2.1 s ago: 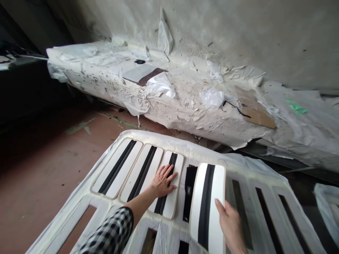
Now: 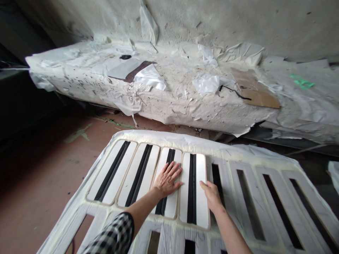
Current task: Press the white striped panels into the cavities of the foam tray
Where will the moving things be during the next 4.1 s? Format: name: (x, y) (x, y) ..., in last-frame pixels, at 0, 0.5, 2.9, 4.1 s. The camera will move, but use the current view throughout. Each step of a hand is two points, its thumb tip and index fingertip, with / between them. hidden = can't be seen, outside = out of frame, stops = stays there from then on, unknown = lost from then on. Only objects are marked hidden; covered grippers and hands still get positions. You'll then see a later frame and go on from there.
white panel with black stripe: hidden hidden (318, 224) (231, 201)
left hand: (182, 184)/(182, 169) (191, 192)/(192, 175) (211, 199)/(208, 178) (210, 185)/(207, 168)
right hand: (199, 181)/(201, 186) (198, 180)/(200, 185) outside (240, 205)/(235, 197)

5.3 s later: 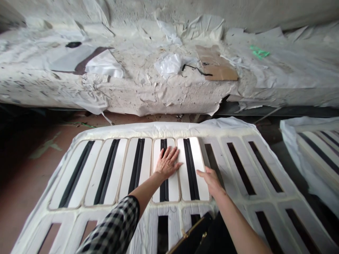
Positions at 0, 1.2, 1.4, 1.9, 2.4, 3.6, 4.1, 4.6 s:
white panel with black stripe: (192, 169) (196, 169) (198, 173) stops
white panel with black stripe: hidden outside outside outside outside outside (263, 212) (311, 162)
left hand: (182, 165)/(180, 151) (194, 179)/(193, 165) (198, 184)/(194, 165) (201, 184)/(195, 165) (201, 183)/(195, 165) (200, 183)/(195, 164) (200, 182)/(195, 164) (203, 174)/(198, 158)
right hand: (197, 173)/(197, 170) (221, 187)/(225, 182) outside outside outside outside unknown

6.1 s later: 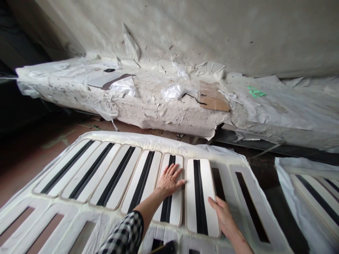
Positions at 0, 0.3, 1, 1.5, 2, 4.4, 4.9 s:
left hand: (184, 181)/(182, 168) (185, 183)/(182, 168) (185, 182)/(185, 169) (189, 184)/(190, 171) (192, 189)/(190, 174) (204, 202)/(200, 183) (207, 195)/(205, 180)

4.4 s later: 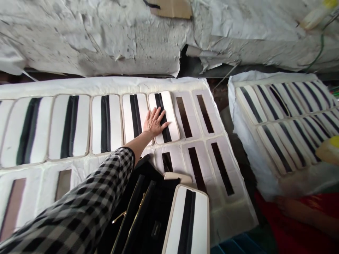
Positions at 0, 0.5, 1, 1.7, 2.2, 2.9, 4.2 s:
white panel with black stripe: hidden hidden (229, 93) (196, 111) (190, 112) stops
left hand: (169, 123)/(165, 111) (171, 118)/(169, 107) (172, 114)/(169, 104) (174, 111)/(172, 102) (177, 110)/(172, 102) (178, 110)/(172, 102) (185, 119)/(181, 107)

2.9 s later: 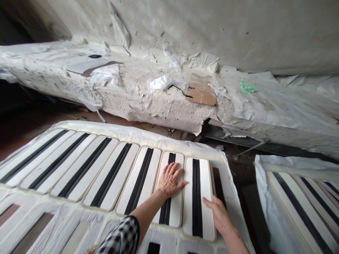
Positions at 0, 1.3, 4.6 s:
left hand: (187, 183)/(183, 169) (192, 198)/(191, 179) unknown
right hand: (203, 197)/(201, 192) (201, 197)/(207, 194) outside/(293, 251)

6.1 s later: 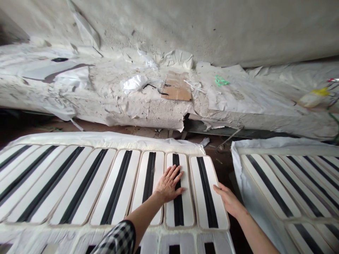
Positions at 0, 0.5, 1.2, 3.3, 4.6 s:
white panel with black stripe: (208, 192) (208, 190) (207, 190) (203, 189) (201, 193)
left hand: (184, 190)/(184, 172) (184, 190)/(186, 173) (185, 189)/(186, 174) (197, 237)/(203, 223) unknown

